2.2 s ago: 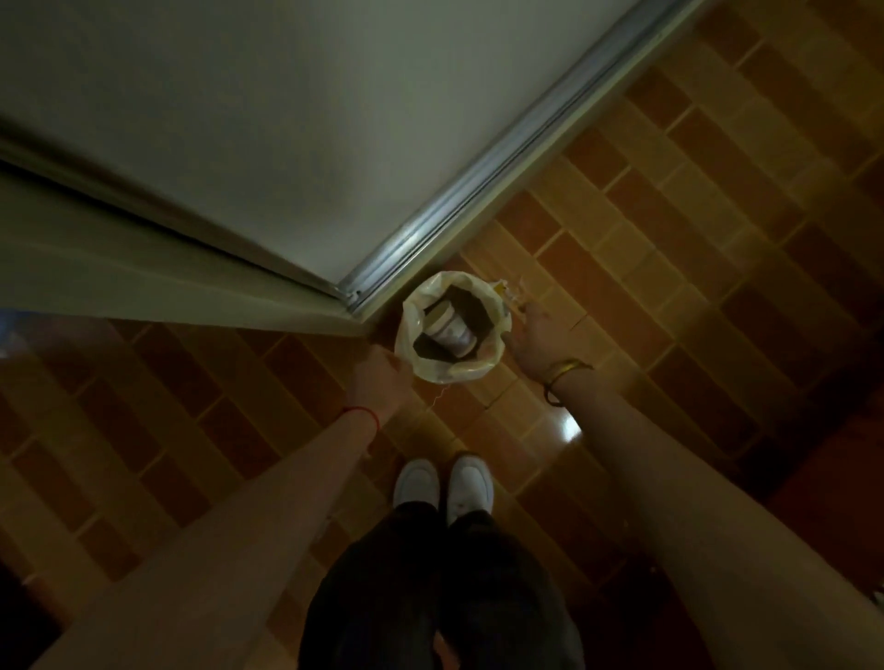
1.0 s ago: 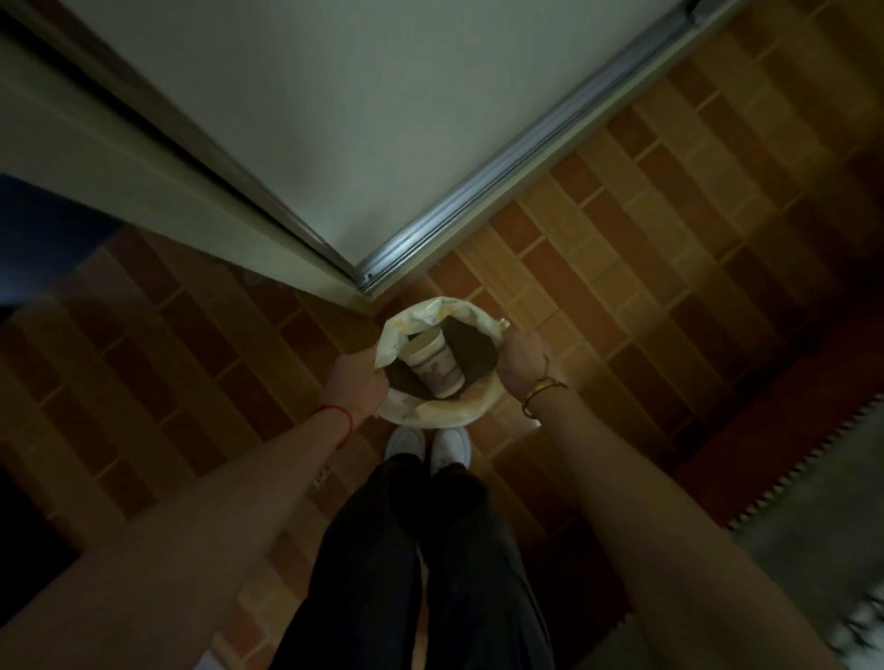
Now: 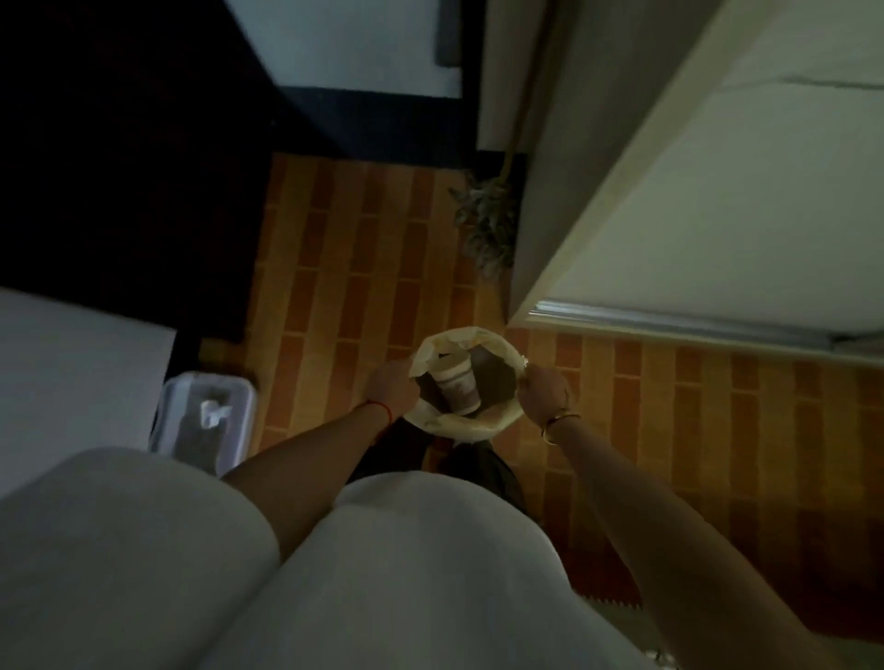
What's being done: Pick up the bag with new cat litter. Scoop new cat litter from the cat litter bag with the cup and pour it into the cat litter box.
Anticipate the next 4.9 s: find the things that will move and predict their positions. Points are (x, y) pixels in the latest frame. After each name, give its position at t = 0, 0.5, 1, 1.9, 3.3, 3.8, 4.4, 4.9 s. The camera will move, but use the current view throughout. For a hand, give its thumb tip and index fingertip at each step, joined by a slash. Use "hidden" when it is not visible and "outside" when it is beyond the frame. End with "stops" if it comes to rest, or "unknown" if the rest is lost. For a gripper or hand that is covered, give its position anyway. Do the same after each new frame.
pale yellow cat litter bag: (466, 384) (322, 428) (159, 558) (109, 659) (216, 583) (223, 571) (223, 559) (222, 562)
white printed paper cup: (457, 384) (315, 433) (154, 566) (107, 665) (220, 583) (234, 569) (225, 562) (229, 559)
left hand: (409, 382)/(415, 379) (266, 462)/(270, 454) (118, 618)/(134, 613) outside (224, 604)/(239, 597) (229, 593)/(242, 585) (234, 574)/(245, 567) (233, 577)/(244, 570)
right hand: (529, 382)/(527, 386) (364, 385)/(374, 387) (186, 497)/(192, 510) (86, 613)/(95, 604) (199, 586)/(197, 578) (223, 584)/(229, 569) (218, 557)/(207, 571) (241, 556)/(213, 566)

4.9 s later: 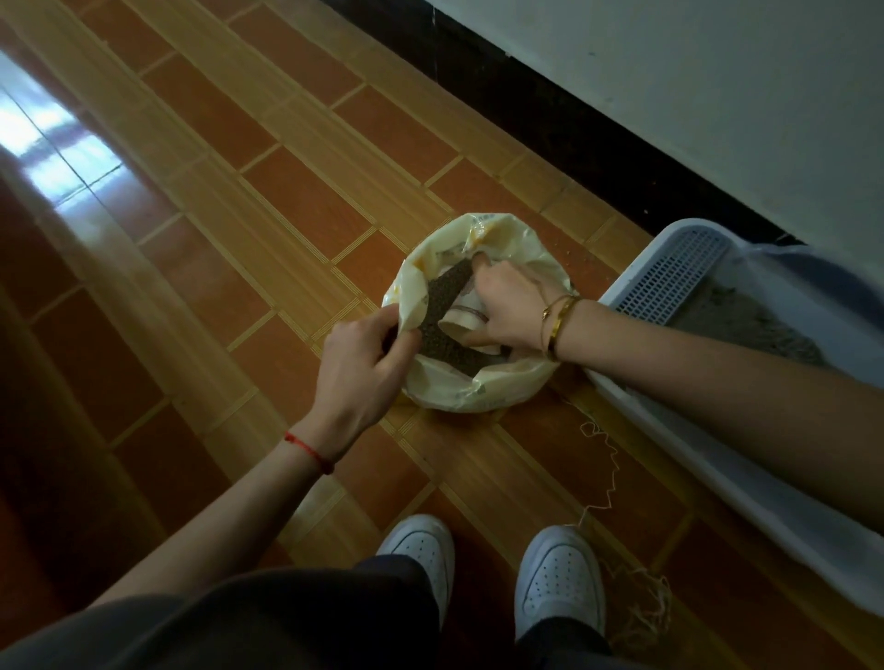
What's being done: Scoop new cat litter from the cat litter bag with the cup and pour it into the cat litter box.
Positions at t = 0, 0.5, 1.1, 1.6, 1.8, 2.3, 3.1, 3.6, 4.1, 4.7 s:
pale yellow cat litter bag: (477, 315) (477, 312) (477, 313) (478, 313) (476, 313) (478, 317) (476, 316) (479, 300) (533, 266) (548, 274)
white printed paper cup: (470, 316) (461, 310) (452, 331) (451, 333) (451, 319) (455, 330) (443, 340) (469, 286) (545, 229) (637, 224)
left hand: (417, 323)/(416, 346) (412, 320)/(411, 346) (413, 320)/(414, 345) (411, 320)/(404, 351) (412, 322)/(408, 350) (414, 325)/(409, 356) (416, 320)/(420, 338) (415, 288)/(426, 310) (477, 249)/(483, 274) (510, 257)/(500, 281)
right hand: (457, 336)/(479, 271) (454, 341)/(495, 284) (445, 352)/(494, 274) (440, 361)/(476, 276) (446, 348)/(478, 260) (465, 346)/(482, 260) (443, 337)/(470, 348) (487, 282)/(498, 280) (565, 230)/(555, 234) (653, 235)/(635, 243)

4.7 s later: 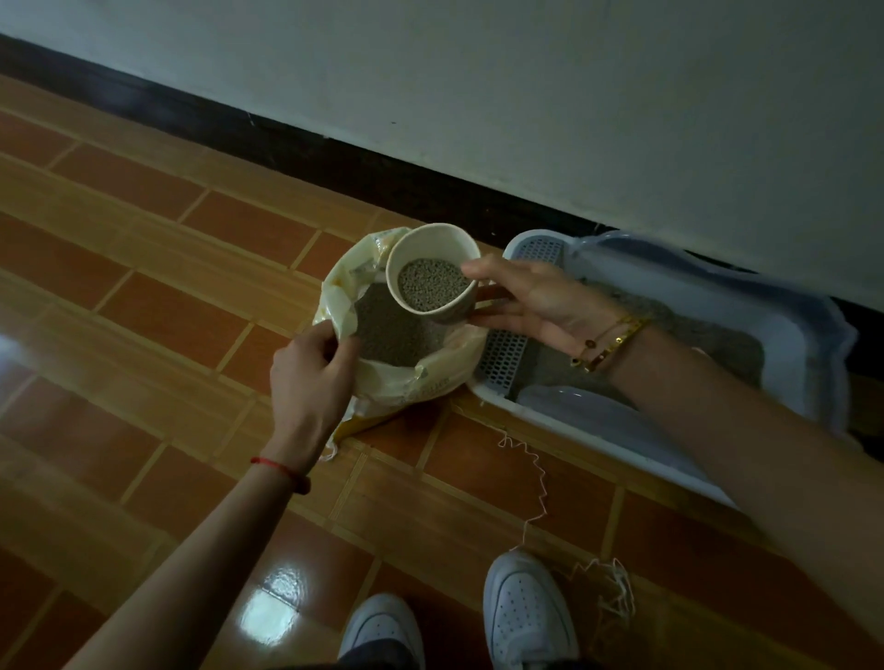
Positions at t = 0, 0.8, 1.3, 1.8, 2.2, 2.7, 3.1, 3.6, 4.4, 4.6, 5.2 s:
pale yellow cat litter bag: (398, 329) (425, 330) (430, 331) (434, 332) (432, 332) (431, 333) (425, 332) (407, 331) (396, 327) stops
white printed paper cup: (435, 272) (602, 306) (631, 314) (657, 302) (694, 305) (696, 300) (548, 260) (414, 304) (390, 353) (390, 361) (381, 362)
left hand: (352, 327)/(359, 348) (394, 349)/(386, 367) (400, 355)/(388, 374) (407, 355)/(393, 378) (403, 357)/(393, 377) (403, 356)/(393, 377) (391, 354)/(384, 370) (372, 353)/(371, 376) (354, 358)/(353, 381) (350, 360)/(351, 380) (348, 354)/(355, 367)
right hand: (461, 273)/(455, 281) (615, 308)/(615, 311) (629, 320)/(680, 296) (634, 327)/(698, 273) (671, 338)/(735, 279) (695, 346)/(721, 270) (538, 301)/(589, 220) (424, 353)/(413, 265) (402, 368)/(383, 296) (405, 369)/(385, 308) (375, 354)/(398, 336)

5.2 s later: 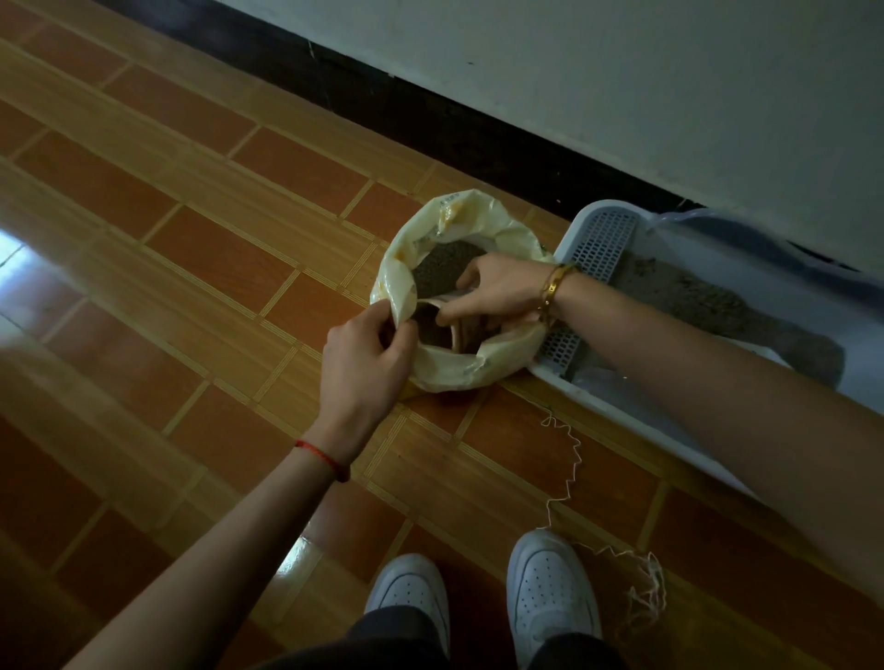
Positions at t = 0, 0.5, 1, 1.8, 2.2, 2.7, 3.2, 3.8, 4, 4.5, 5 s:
pale yellow cat litter bag: (461, 292) (465, 294) (463, 298) (472, 300) (477, 300) (488, 302) (487, 301) (488, 302) (488, 302) (486, 302) (479, 304)
white printed paper cup: (438, 325) (454, 288) (463, 279) (615, 226) (698, 267) (714, 304) (741, 301) (796, 288) (809, 293) (806, 281) (739, 240)
left hand: (412, 312)/(414, 327) (410, 307)/(413, 328) (410, 305)/(411, 326) (423, 309)/(419, 340) (437, 312)/(421, 346) (451, 324)/(430, 355) (450, 321)/(431, 353) (445, 321)/(437, 357) (445, 320)/(432, 356) (447, 319)/(434, 355) (435, 317)/(425, 348)
right hand: (435, 316)/(456, 300) (468, 275)/(480, 274) (473, 272)/(498, 234) (635, 226)/(629, 231) (714, 265)/(714, 276) (705, 301)/(766, 287) (718, 305)/(795, 271) (758, 292)/(858, 270) (770, 296)/(880, 274) (759, 293)/(872, 259) (758, 226)/(774, 240)

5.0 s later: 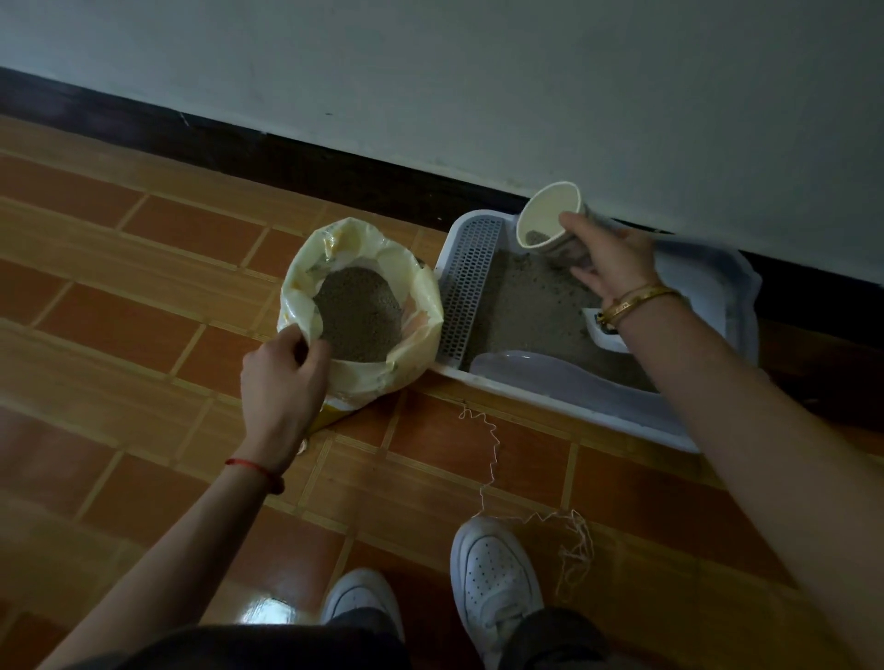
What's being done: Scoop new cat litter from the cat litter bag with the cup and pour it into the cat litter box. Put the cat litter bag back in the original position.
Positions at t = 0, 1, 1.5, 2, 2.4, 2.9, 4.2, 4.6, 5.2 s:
pale yellow cat litter bag: (360, 316) (334, 310) (340, 306) (326, 298) (304, 287) (36, 58) hidden hidden hidden
white printed paper cup: (557, 224) (343, 333) (337, 328) (326, 319) (301, 307) outside hidden hidden hidden
left hand: (321, 335)/(318, 365) (291, 329)/(298, 354) (286, 325)/(296, 348) (263, 314)/(278, 338) (232, 305)/(250, 326) outside unknown
right hand: (561, 210)/(595, 220) (341, 309)/(357, 258) (358, 251)/(369, 225) (342, 246)/(349, 244) (334, 230)/(337, 232) (198, 7)/outside unknown

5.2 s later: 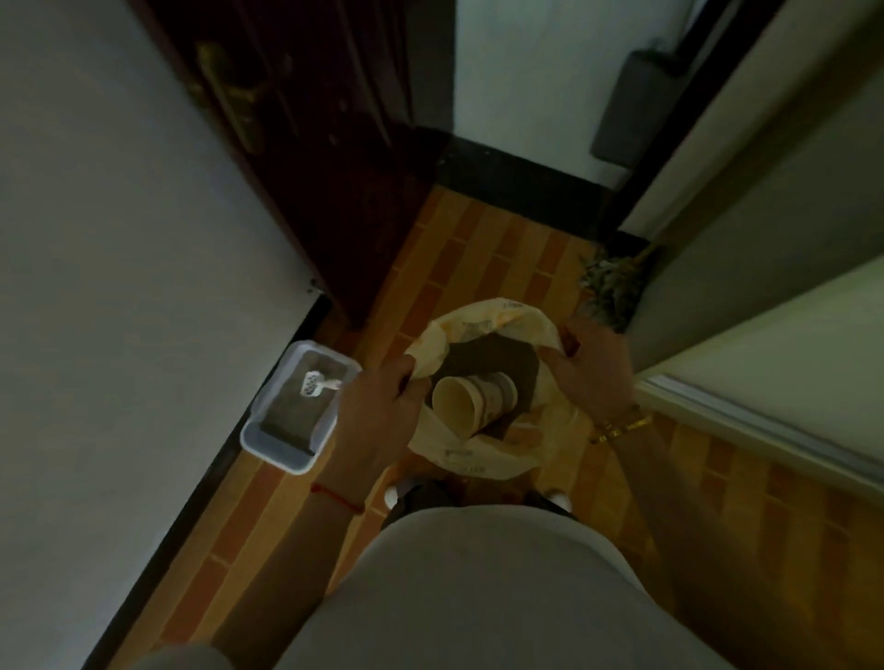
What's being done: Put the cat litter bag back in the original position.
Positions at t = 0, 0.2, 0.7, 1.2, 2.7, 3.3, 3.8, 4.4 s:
pale yellow cat litter bag: (486, 388) (611, 410) (878, 485) outside (703, 444) (690, 439) (702, 438) (821, 432)
white printed paper cup: (474, 402) (595, 422) (844, 488) outside (707, 444) (694, 438) (705, 440) (705, 440)
left hand: (423, 377)/(416, 399) (547, 376)/(544, 388) (814, 424)/(806, 429) outside/(869, 424) (684, 422)/(677, 422) (670, 419)/(663, 419) (677, 419)/(679, 421) (820, 404)/(827, 399)
right hand: (544, 345)/(564, 358) (675, 378)/(691, 391) outside outside (738, 457)/(744, 454) (728, 453)/(729, 449) (731, 460)/(732, 458) (866, 446)/(869, 442)

